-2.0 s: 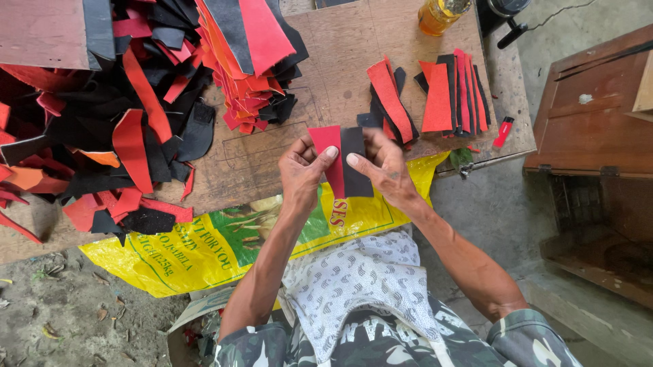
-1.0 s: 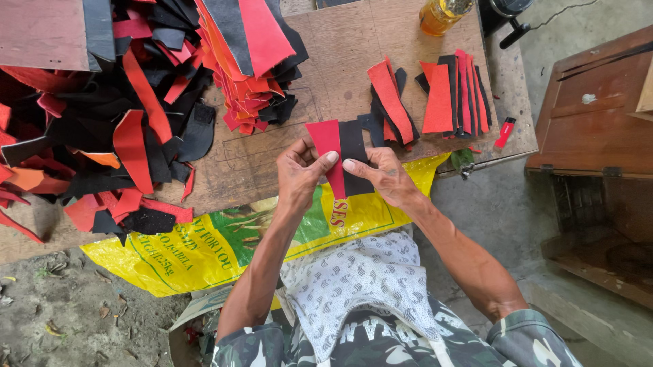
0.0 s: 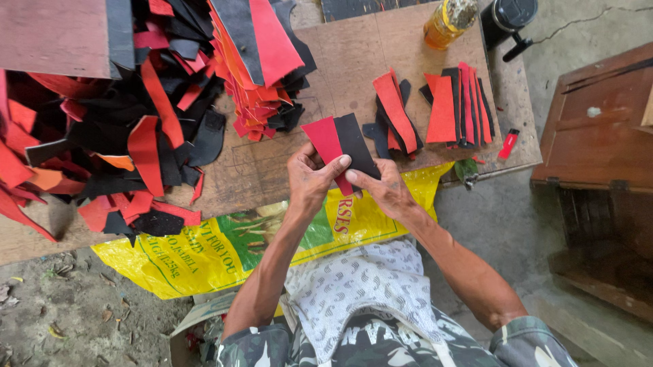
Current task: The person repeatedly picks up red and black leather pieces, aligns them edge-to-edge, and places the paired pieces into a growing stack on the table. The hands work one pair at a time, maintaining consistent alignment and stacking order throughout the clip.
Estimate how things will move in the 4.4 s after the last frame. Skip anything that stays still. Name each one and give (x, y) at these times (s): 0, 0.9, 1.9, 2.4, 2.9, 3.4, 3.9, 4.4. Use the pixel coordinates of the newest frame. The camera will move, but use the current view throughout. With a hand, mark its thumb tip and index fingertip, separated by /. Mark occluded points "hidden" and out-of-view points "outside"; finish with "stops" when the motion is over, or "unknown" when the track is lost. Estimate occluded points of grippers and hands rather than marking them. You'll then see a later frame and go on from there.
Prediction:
joined crimson and black leather pair: (340, 150) (271, 23) (229, 30) (251, 27) (266, 12) (304, 7) (333, 46) (314, 58)
bundle of red and black leather pairs: (263, 49) (263, 49) (263, 49) (261, 51) (262, 37) (320, 32) (341, 63) (322, 73)
left hand: (345, 159)/(338, 148) (265, 26)/outside (239, 46)/(209, 6) (243, 33)/(193, 3) (270, 36)/(233, 3) (308, 28)/outside (291, 63)/(257, 4) (288, 85)/(269, 35)
right hand: (350, 179)/(350, 180) (383, 181)/(377, 164) (271, 51)/(275, 17) (288, 56)/(296, 21) (295, 57)/(296, 27) (344, 14)/outside (342, 57)/(352, 22) (325, 67)/(344, 46)

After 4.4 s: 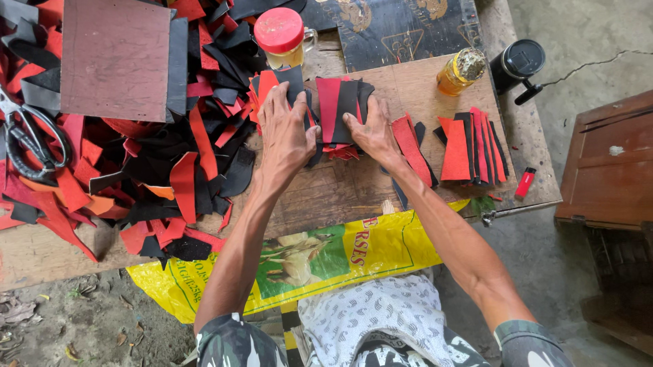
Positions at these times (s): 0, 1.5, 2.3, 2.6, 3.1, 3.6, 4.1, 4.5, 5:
red leather strip: (410, 148) (405, 143) (404, 142) (404, 148) (379, 224) (381, 232) (374, 230) (359, 221) (354, 229)
curved black leather piece: hidden (422, 166) (419, 162) (404, 170) (378, 186) (385, 202) (381, 196) (380, 187) (372, 199)
left hand: (315, 132)/(301, 93) (413, 187)/(419, 150) (405, 168)/(415, 147) (403, 147)/(409, 135) (369, 166)/(375, 158) (371, 186)/(382, 186) (367, 190)/(382, 184) (356, 203)/(380, 184) (364, 209)/(374, 190)
right hand: (347, 117)/(364, 100) (448, 173)/(451, 152) (440, 172)/(442, 150) (420, 181)/(438, 147) (404, 178)/(410, 151) (385, 181)/(402, 174) (388, 175)/(402, 167) (398, 172)/(407, 145) (393, 192)/(386, 161)

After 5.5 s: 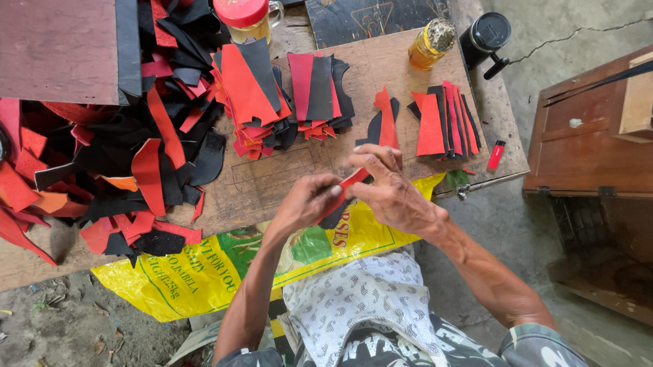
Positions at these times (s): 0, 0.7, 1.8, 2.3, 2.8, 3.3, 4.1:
red leather strip: (344, 191) (342, 190) (319, 167) (329, 162) stops
curved black leather piece: (335, 212) (336, 216) (354, 153) (353, 158) (358, 158) (356, 157) (354, 155)
left hand: (339, 190)/(346, 188) (345, 193)/(347, 194) (330, 177)/(316, 129) (336, 180)/(320, 127) (339, 185)/(325, 129) (340, 190)/(328, 130) (343, 193)/(325, 129)
right hand: (364, 194)/(350, 194) (363, 195)/(352, 188) (356, 184)/(359, 138) (354, 189)/(351, 146) (358, 190)/(358, 141) stops

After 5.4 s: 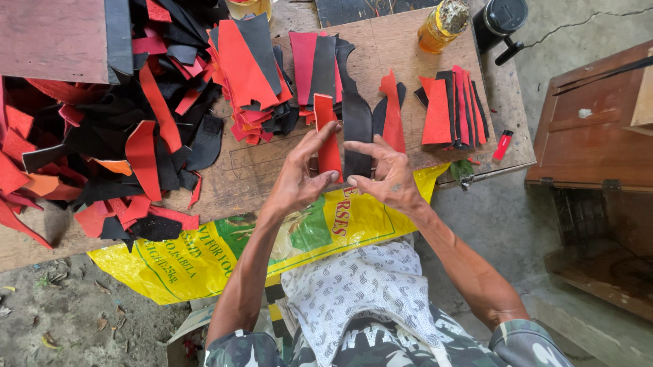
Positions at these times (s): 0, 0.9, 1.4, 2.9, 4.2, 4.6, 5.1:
red leather strip: (328, 140) (321, 133) (328, 139) (332, 144) (334, 152) (332, 155) (333, 160)
curved black leather piece: (357, 137) (368, 128) (356, 136) (357, 142) (359, 150) (358, 152) (357, 159)
left hand: (336, 176)/(338, 123) (338, 171)/(323, 112) (335, 176)/(332, 119) (340, 177)/(338, 128) (335, 177)/(340, 138) stops
right hand: (351, 180)/(347, 145) (353, 173)/(357, 132) (351, 179)/(346, 140) (351, 181)/(348, 148) stops

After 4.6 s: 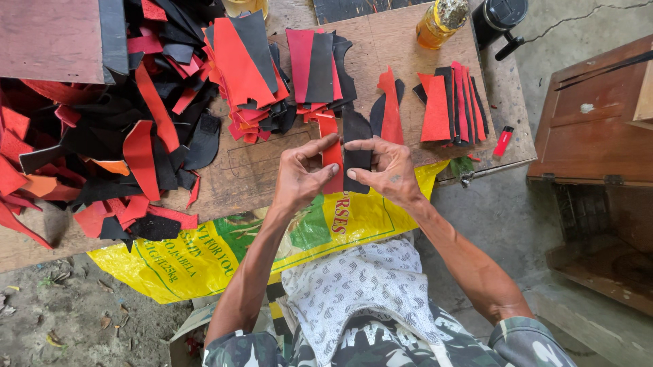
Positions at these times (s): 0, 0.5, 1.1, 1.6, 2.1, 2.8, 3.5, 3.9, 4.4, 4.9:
red leather strip: (331, 154) (332, 159) (332, 159) (333, 163) (333, 165) (333, 166) (334, 169) stops
curved black leather piece: (357, 151) (355, 158) (355, 157) (356, 159) (356, 163) (356, 165) (356, 170) stops

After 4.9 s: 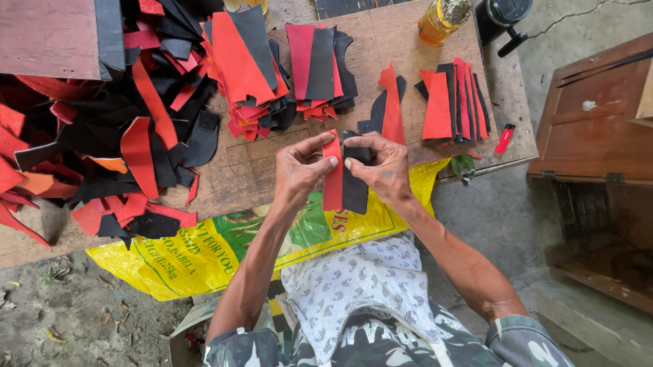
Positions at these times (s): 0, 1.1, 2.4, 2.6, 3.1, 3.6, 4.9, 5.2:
red leather strip: (333, 171) (330, 171) (328, 178) (326, 179) (325, 183) (325, 184) (329, 178) (329, 180)
curved black leather piece: (355, 172) (351, 175) (349, 183) (347, 184) (346, 186) (348, 188) (350, 180) (351, 181)
left hand: (333, 161)/(331, 134) (339, 161)/(336, 139) (335, 160)/(337, 139) (337, 159)/(337, 139) (340, 162)/(337, 142) (340, 162)/(338, 143) (331, 149)/(320, 140) (333, 151)/(319, 142)

